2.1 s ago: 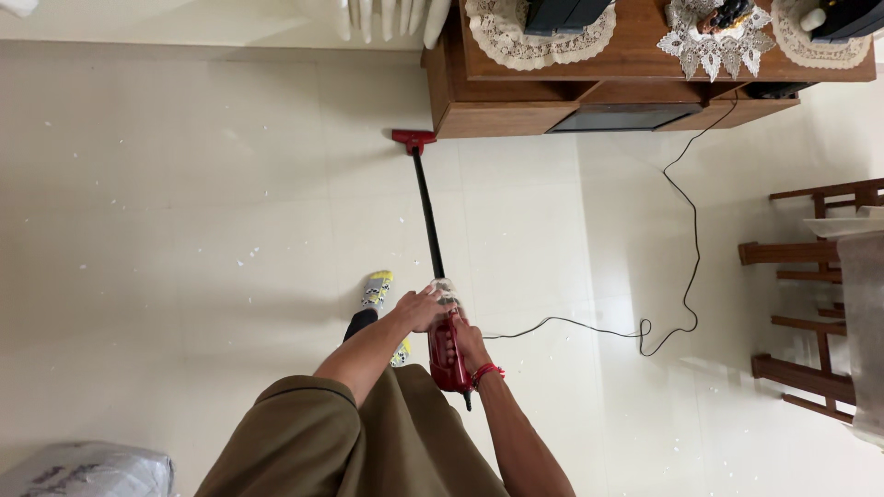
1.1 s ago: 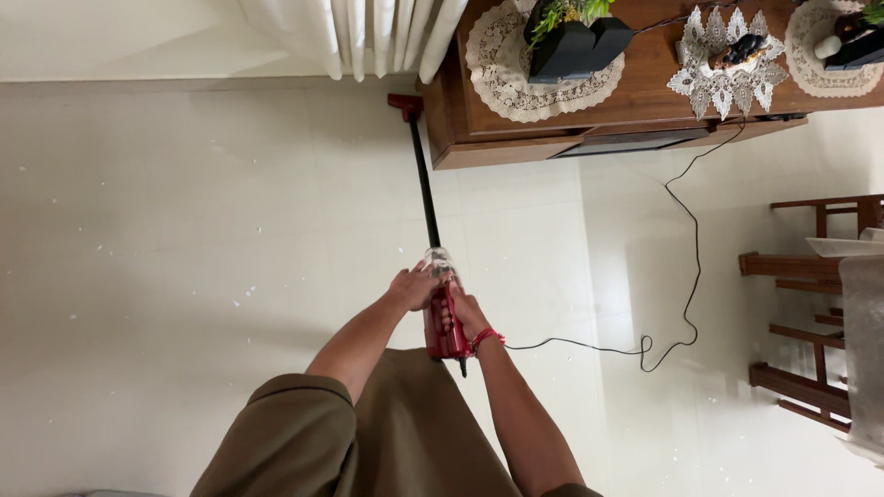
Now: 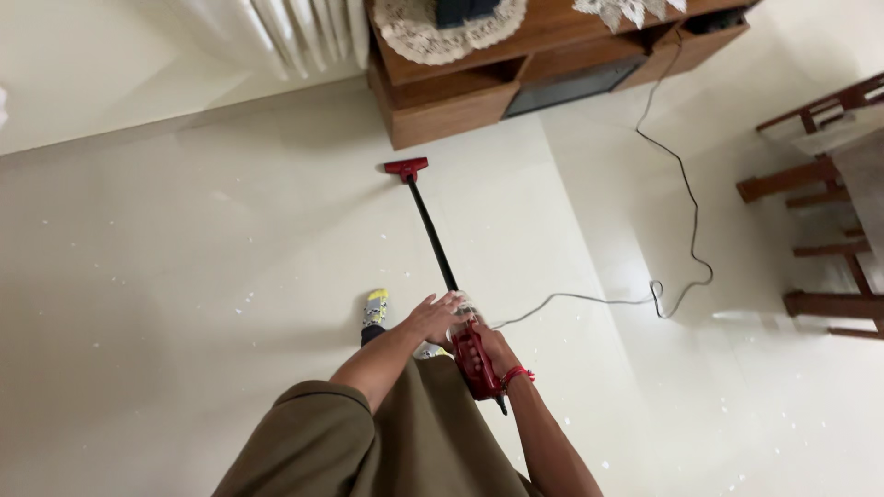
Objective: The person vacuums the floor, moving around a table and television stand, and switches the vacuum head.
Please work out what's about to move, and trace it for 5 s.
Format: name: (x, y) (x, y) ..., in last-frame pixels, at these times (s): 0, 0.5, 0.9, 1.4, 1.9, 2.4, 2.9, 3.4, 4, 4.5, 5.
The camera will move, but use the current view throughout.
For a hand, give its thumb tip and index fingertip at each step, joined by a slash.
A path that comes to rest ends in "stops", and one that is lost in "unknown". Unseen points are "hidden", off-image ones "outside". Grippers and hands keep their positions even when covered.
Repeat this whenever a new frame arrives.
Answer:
red corded stick vacuum cleaner: (459, 301) (483, 301) (484, 256) (486, 216) (517, 263) (544, 287) (527, 236) (518, 201) (526, 202) (540, 219) (581, 263)
left hand: (453, 357)/(473, 315) (465, 359)/(489, 319) (480, 320)/(493, 277) (483, 276)/(490, 240) (498, 311)/(522, 286) (529, 337)/(548, 307) (519, 288)/(533, 257) (512, 253)/(526, 226) (525, 258)/(538, 227) (517, 260)/(549, 244) (568, 299)/(591, 275)
right hand: (475, 322)/(470, 341) (498, 327)/(495, 348) (501, 281)/(496, 299) (501, 236)/(498, 252) (535, 285)/(533, 303) (560, 311)/(556, 329) (545, 256)/(546, 275) (537, 223)/(534, 240) (546, 226)/(543, 244) (564, 236)/(567, 258) (610, 277)/(617, 298)

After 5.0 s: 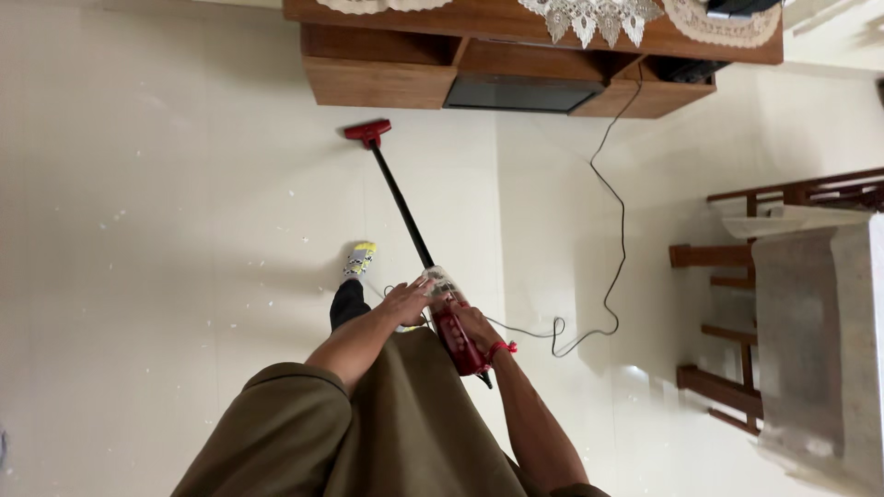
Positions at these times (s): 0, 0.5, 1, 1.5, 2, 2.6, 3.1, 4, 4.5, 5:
red corded stick vacuum cleaner: (437, 277) (399, 262) (334, 196) (313, 142) (314, 91) (304, 64) (254, 41) (317, 74) (291, 76) (225, 65)
left hand: (416, 312)/(449, 294) (396, 307)/(418, 274) (351, 243)/(361, 203) (329, 191)/(338, 152) (349, 145)/(338, 102) (344, 113)/(326, 78) (289, 94)/(276, 48) (359, 124)/(338, 81) (335, 116)/(313, 77) (275, 112)/(252, 70)
right hand: (455, 301)/(454, 325) (423, 279)/(433, 303) (357, 204)/(368, 224) (337, 150)/(345, 171) (342, 96)/(351, 115) (326, 72)/(337, 84) (281, 47)/(290, 61) (343, 72)/(357, 86) (319, 73)/(334, 87) (248, 61)/(264, 78)

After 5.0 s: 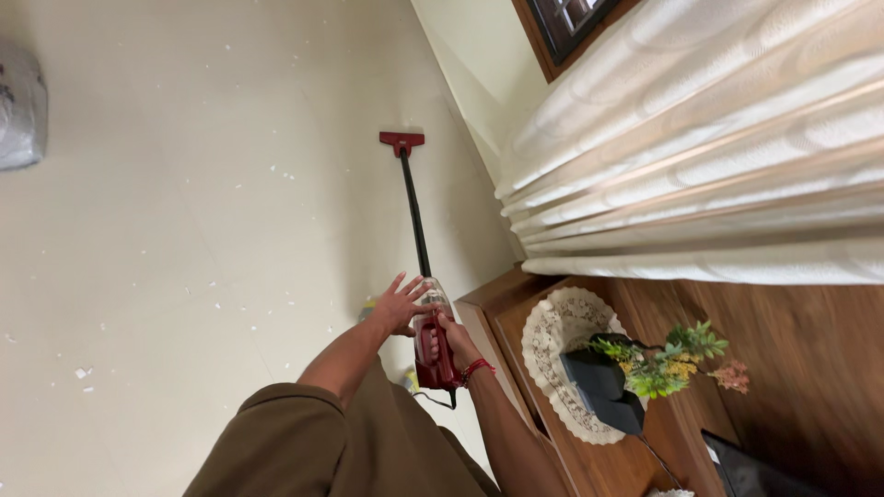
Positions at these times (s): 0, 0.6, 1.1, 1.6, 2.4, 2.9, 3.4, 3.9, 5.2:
red corded stick vacuum cleaner: (431, 289) (421, 266) (424, 243) (432, 289) (438, 372) (424, 346) (404, 297) (392, 260) (458, 201)
left hand: (413, 339)/(439, 304) (398, 318)/(429, 285) (407, 291)/(433, 259) (415, 335)/(441, 301) (430, 422)/(448, 382) (418, 399)/(436, 354) (402, 350)/(418, 307) (385, 313)/(404, 272) (437, 252)/(465, 221)
right hand: (442, 312)/(434, 332) (432, 291)/(423, 311) (436, 267)/(429, 285) (445, 310)/(440, 330) (455, 394)/(454, 416) (451, 349)/(436, 389) (432, 298)/(416, 339) (430, 256)/(398, 299) (502, 202)/(457, 239)

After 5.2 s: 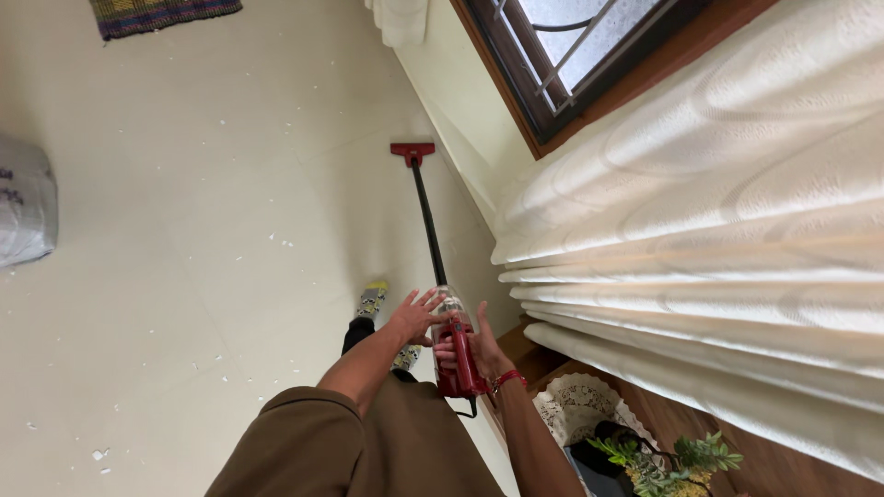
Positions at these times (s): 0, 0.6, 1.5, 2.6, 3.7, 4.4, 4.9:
red corded stick vacuum cleaner: (446, 297) (439, 283) (441, 266) (412, 280) (215, 229) (196, 144) (200, 127)
left hand: (429, 348)/(456, 312) (411, 337)/(449, 306) (417, 317)/(454, 287) (380, 324)/(420, 302) (167, 253)/(222, 254) (139, 159)/(195, 172) (142, 139)/(195, 153)
right hand: (489, 305)/(446, 340) (472, 297)/(443, 339) (474, 271)/(449, 318) (443, 293)/(405, 329) (199, 246)/(149, 251) (181, 164)/(129, 151) (176, 140)/(135, 131)

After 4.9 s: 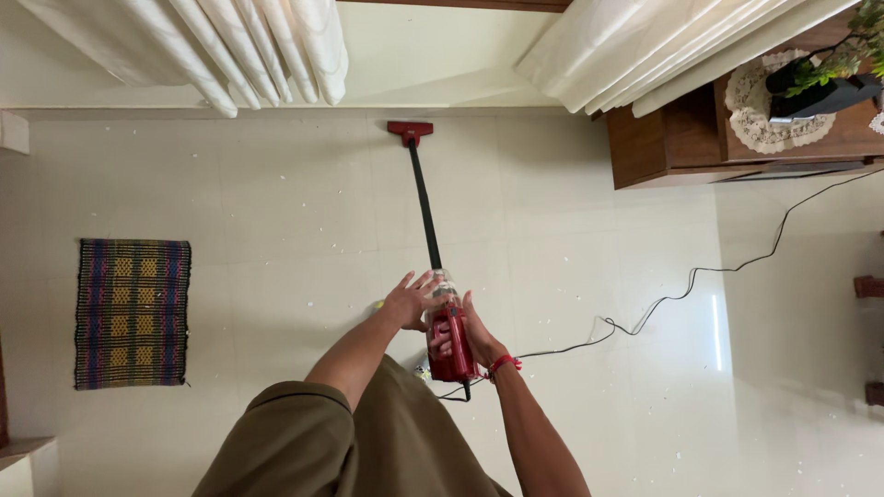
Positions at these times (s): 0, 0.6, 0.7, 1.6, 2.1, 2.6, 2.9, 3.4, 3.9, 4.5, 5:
red corded stick vacuum cleaner: (441, 280) (446, 277) (445, 274) (434, 332) (425, 330) (413, 295) (406, 278) (405, 292) (403, 272) (407, 342) (389, 323)
left hand: (426, 333)/(451, 296) (435, 332)/(456, 293) (433, 329)/(455, 289) (428, 392)/(446, 344) (414, 389)/(437, 343) (413, 358)/(428, 310) (400, 343)/(420, 296) (394, 355)/(417, 310) (387, 336)/(414, 285) (402, 406)/(417, 348) (385, 384)/(402, 328)
right hand: (476, 293)/(438, 328) (479, 290)/(449, 329) (479, 285)/(446, 323) (489, 341)/(436, 372) (478, 339)/(423, 372) (473, 301)/(420, 341) (463, 286)/(405, 321) (457, 301)/(402, 333) (451, 276)/(398, 310) (460, 344)/(410, 381) (438, 326)/(390, 366)

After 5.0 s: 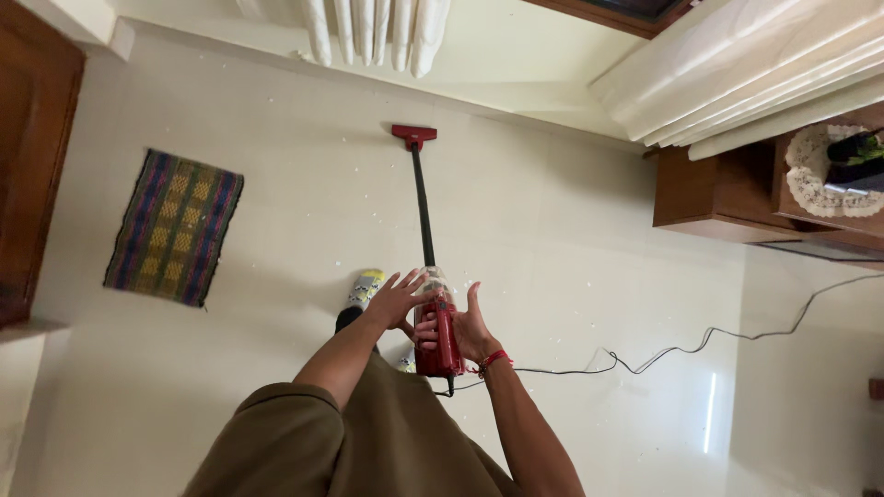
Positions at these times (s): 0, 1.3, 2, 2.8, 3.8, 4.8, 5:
red corded stick vacuum cleaner: (432, 277) (383, 286) (353, 241) (345, 223) (444, 287) (514, 197) (525, 178)
left hand: (411, 338)/(440, 289) (361, 354)/(391, 300) (333, 306)/(364, 256) (324, 291)/(357, 238) (443, 347)/(455, 298) (527, 247)/(525, 211) (547, 229)/(534, 190)
right hand: (483, 286)/(426, 316) (430, 297)/(372, 325) (396, 246)/(341, 279) (389, 226)/(336, 261) (467, 310)/(451, 330) (542, 199)/(546, 227) (554, 172)/(559, 207)

